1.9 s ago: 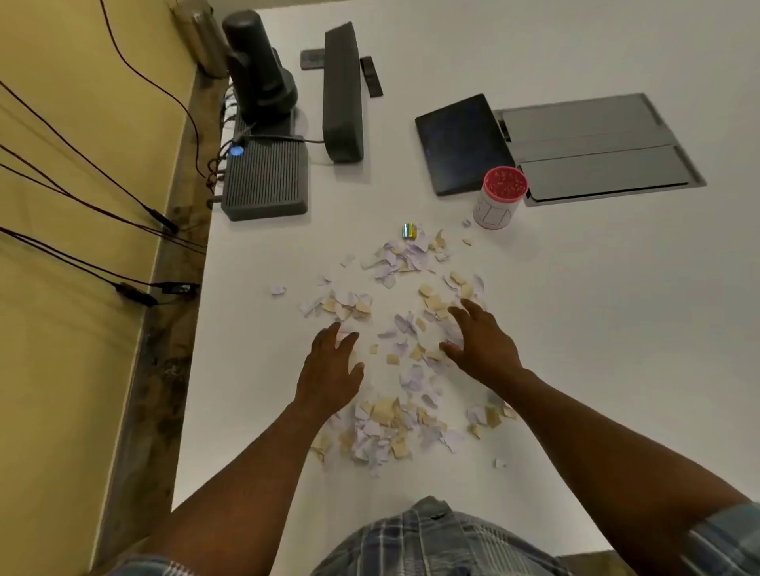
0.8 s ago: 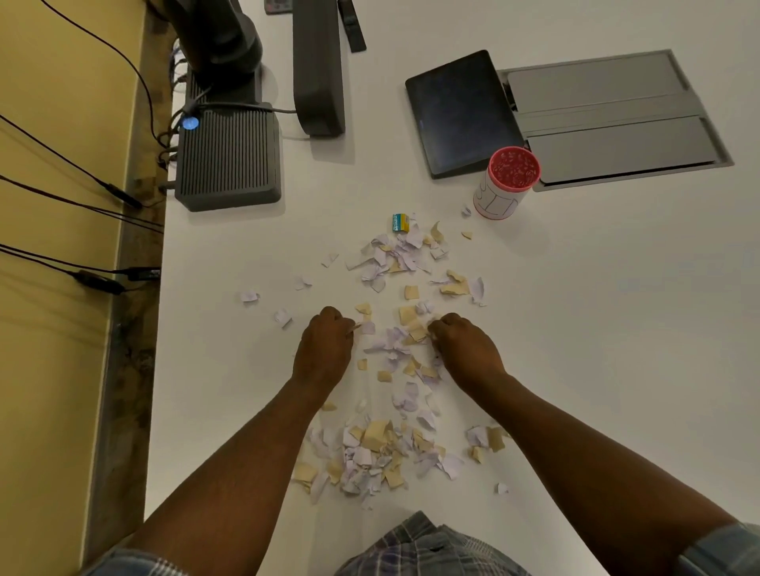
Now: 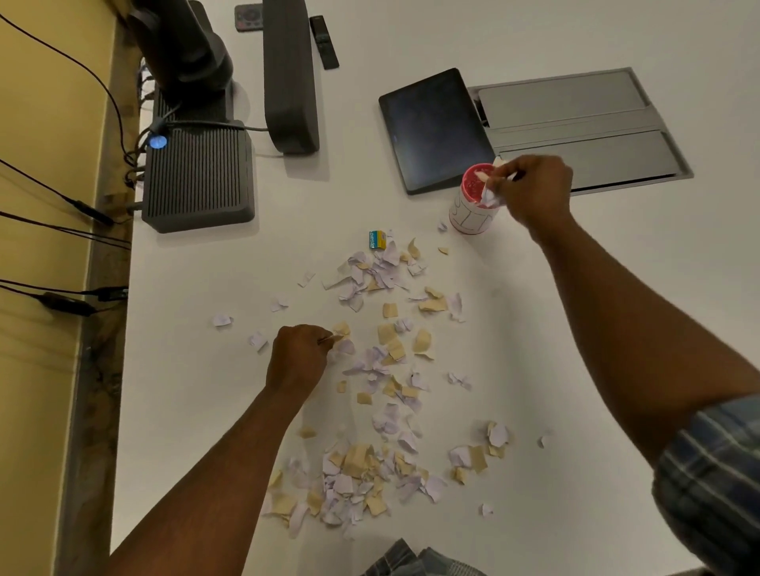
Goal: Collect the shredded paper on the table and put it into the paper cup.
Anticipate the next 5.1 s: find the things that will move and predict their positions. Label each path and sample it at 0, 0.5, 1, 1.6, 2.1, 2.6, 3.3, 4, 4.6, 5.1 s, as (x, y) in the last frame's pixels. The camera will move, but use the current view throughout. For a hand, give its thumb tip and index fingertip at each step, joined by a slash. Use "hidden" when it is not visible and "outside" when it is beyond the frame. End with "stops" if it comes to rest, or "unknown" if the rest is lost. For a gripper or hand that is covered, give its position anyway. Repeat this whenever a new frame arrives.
shredded paper scraps: (382, 378) (383, 378) (390, 379) (380, 405) (390, 410) (387, 397) (395, 387) (389, 398) (371, 411) (386, 406)
small blue and yellow wrapper: (376, 240) (376, 240) (376, 240) hidden hidden hidden hidden hidden hidden (425, 253)
left hand: (328, 338)/(329, 339) (330, 338)/(336, 342) (387, 274)/(382, 274) (508, 140)/(492, 153) (501, 190)/(488, 185) (434, 193)/(433, 188) (376, 285)/(371, 283) (364, 305)/(361, 316) (358, 322)/(360, 318) (415, 256)/(415, 247)
right hand: (489, 180)/(496, 176) (477, 190)/(488, 174) (446, 256)/(455, 246) (371, 350)/(383, 305) (402, 371)/(398, 360) (430, 335)/(421, 327) (493, 175)/(491, 175) (458, 194)/(465, 187) (414, 394)/(406, 384) (474, 267)/(470, 270)

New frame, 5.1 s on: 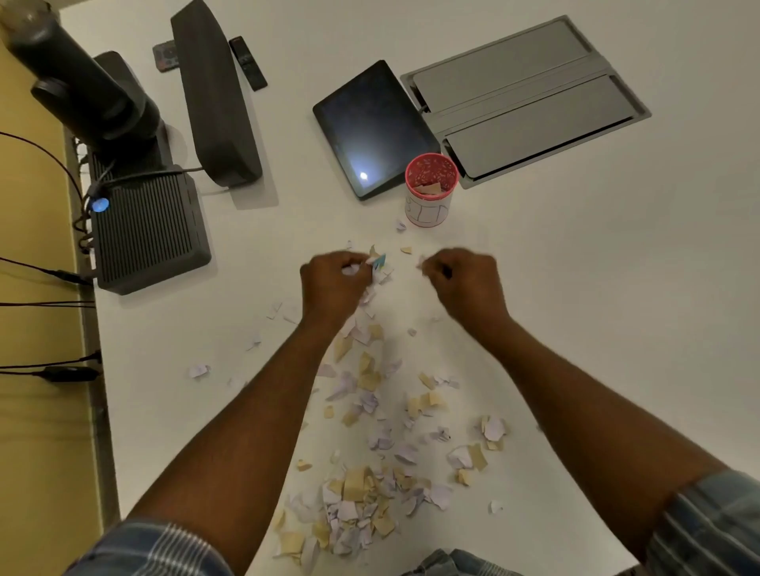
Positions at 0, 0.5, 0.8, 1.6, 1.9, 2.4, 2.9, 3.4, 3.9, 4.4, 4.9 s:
shredded paper scraps: (368, 428) (384, 435) (386, 434) (379, 443) (378, 448) (372, 462) (381, 470) (372, 478) (368, 494) (372, 482) (373, 473)
small blue and yellow wrapper: (379, 262) (417, 216) (438, 191) hidden hidden hidden hidden hidden hidden hidden hidden
left hand: (368, 268)/(367, 259) (439, 163)/(432, 157) (439, 173)/(437, 155) (387, 297)/(380, 266) (367, 315)/(372, 307) (367, 393)/(370, 378) (359, 449)/(367, 434) (349, 437)/(348, 425) (339, 388)/(341, 385) (357, 340)/(352, 340) (372, 314)/(372, 314)
right hand: (430, 267)/(428, 270) (466, 170)/(460, 176) (463, 161)/(459, 168) (391, 225)/(391, 205) (395, 268)/(391, 249) (410, 379)/(398, 372) (424, 446)/(413, 437) (420, 424)/(417, 423) (405, 370)/(410, 367) (425, 191)/(434, 184) (419, 176)/(434, 160)

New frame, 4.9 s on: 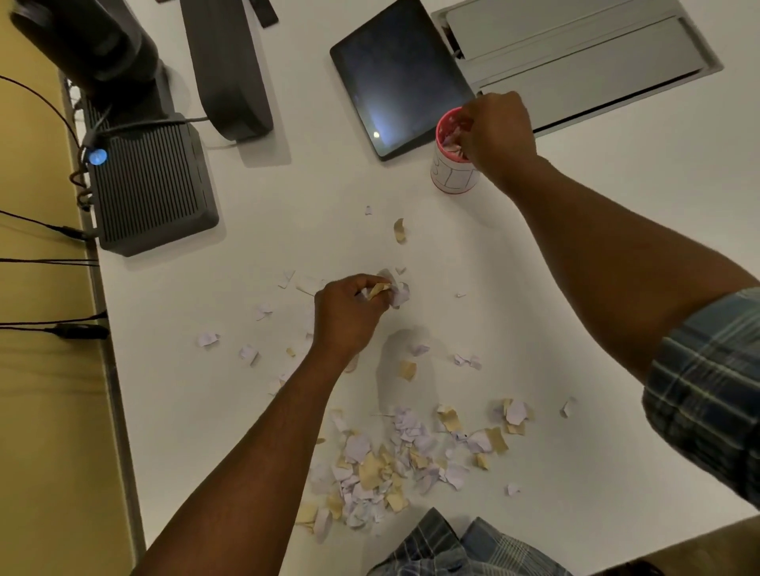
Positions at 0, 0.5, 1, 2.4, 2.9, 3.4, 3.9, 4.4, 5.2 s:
shredded paper scraps: (389, 454) (394, 455) (391, 457) (397, 469) (395, 477) (401, 493) (396, 479) (397, 466) (403, 474)
left hand: (394, 289)/(394, 289) (459, 134)/(457, 131) (480, 141)/(470, 112) (385, 518)/(352, 459) (365, 501)/(370, 490) (341, 444)/(336, 431) (332, 377)/(329, 365) (340, 353)/(342, 341) (396, 227)/(390, 213)
right hand: (452, 133)/(469, 115) (441, 297)/(440, 289) (430, 380)/(428, 366) (448, 489)/(451, 415) (441, 478)/(433, 471) (438, 415)/(436, 412) (457, 228)/(461, 221) (452, 141)/(470, 124) (412, 349)/(420, 311)

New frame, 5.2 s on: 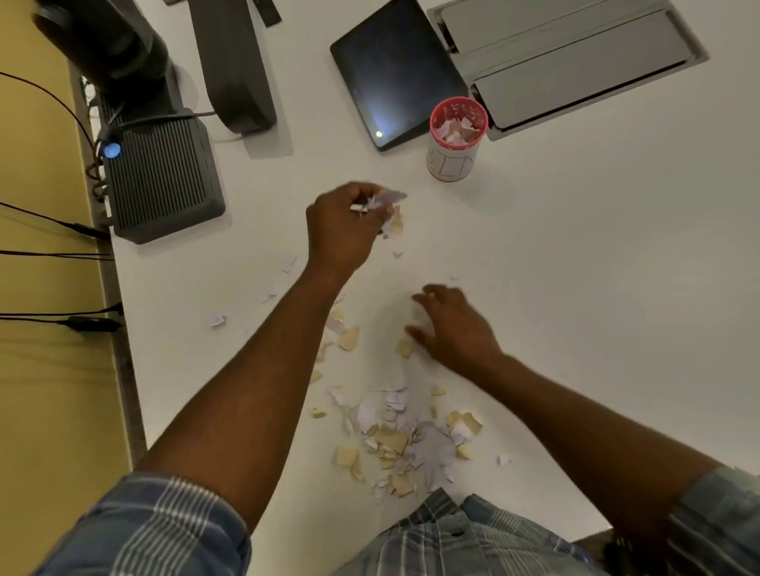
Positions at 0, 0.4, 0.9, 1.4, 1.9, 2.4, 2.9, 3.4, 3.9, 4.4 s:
shredded paper scraps: (398, 437) (387, 440) (393, 435) (407, 430) (408, 423) (404, 432) (405, 433) (407, 437) (399, 437) (400, 435)
left hand: (390, 208)/(385, 195) (436, 89)/(425, 77) (482, 104)/(471, 99) (468, 131)/(467, 105) (353, 234)/(349, 217) (362, 334)/(335, 302) (340, 343)/(342, 349) (361, 318)/(360, 315) (395, 188)/(394, 181) (461, 96)/(454, 96)
right hand: (408, 327)/(416, 292) (397, 445)/(375, 396) (413, 438)/(407, 428) (430, 370)/(421, 367) (463, 204)/(463, 201) (448, 125)/(460, 113) (452, 126)/(461, 115) (429, 216)/(433, 201) (401, 375)/(415, 334) (444, 414)/(435, 405)

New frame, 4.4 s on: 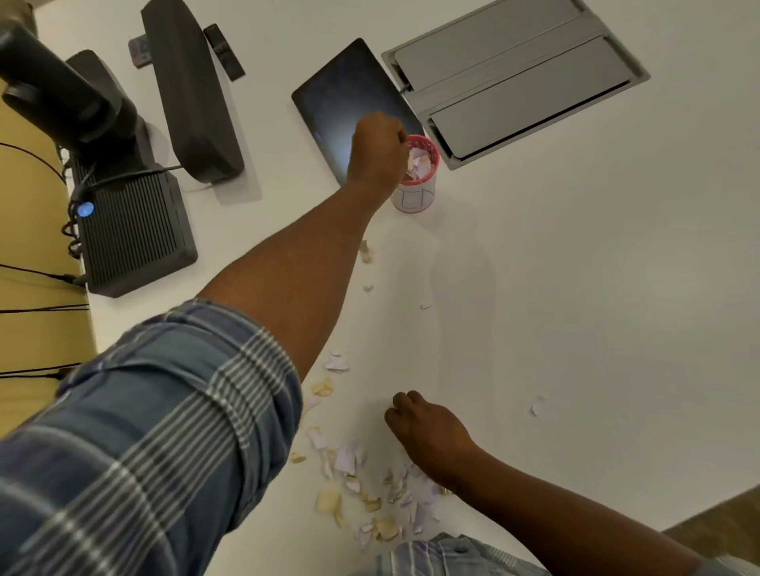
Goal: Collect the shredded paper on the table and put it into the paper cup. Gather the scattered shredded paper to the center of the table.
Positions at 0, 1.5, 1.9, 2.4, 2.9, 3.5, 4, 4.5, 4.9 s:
shredded paper scraps: (374, 477) (383, 474) (382, 473) (375, 474) (380, 471) (376, 469) (371, 461) (371, 477) (373, 485)
left hand: (407, 136)/(402, 136) (306, 342)/(286, 318) (239, 366)/(215, 347) (243, 360)/(212, 345) (281, 319)/(244, 299) (319, 367)/(306, 341) (256, 381)/(218, 355) (348, 451)/(322, 402) (319, 506)/(276, 452)
right hand: (424, 448)/(413, 440) (399, 136)/(400, 136) (396, 159)/(407, 156) (391, 169)/(385, 159) (317, 269)/(331, 226) (325, 363)/(319, 337) (360, 320)/(368, 275) (356, 434)/(348, 394) (434, 419)/(446, 373)

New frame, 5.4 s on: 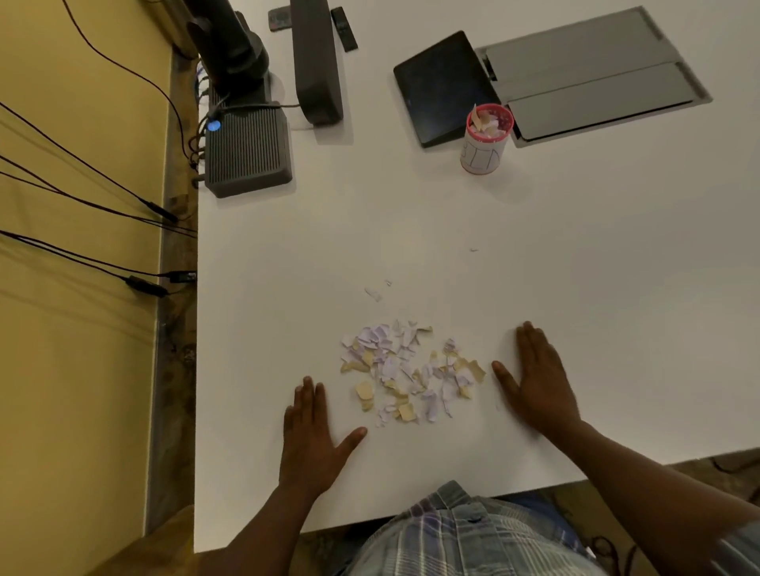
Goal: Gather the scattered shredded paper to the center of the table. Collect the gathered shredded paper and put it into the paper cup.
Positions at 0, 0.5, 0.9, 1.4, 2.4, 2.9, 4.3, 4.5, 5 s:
shredded paper scraps: (408, 371) (394, 369) (395, 371) (383, 359) (402, 286) (396, 294) (405, 294) stops
left hand: (362, 428)/(315, 383) (383, 427)/(336, 374) (337, 452)/(302, 390) (382, 427)/(340, 356) (369, 281)/(339, 258) (398, 311)/(383, 281) (384, 282)/(381, 277) (383, 264)/(379, 261) (392, 257)/(388, 253)
right hand: (498, 362)/(524, 327) (433, 385)/(452, 340) (479, 416)/(526, 383) (381, 402)/(410, 346) (454, 254)/(479, 234) (396, 300)/(408, 272) (440, 281)/(432, 272) (452, 232)/(447, 222) (489, 114)/(492, 108)

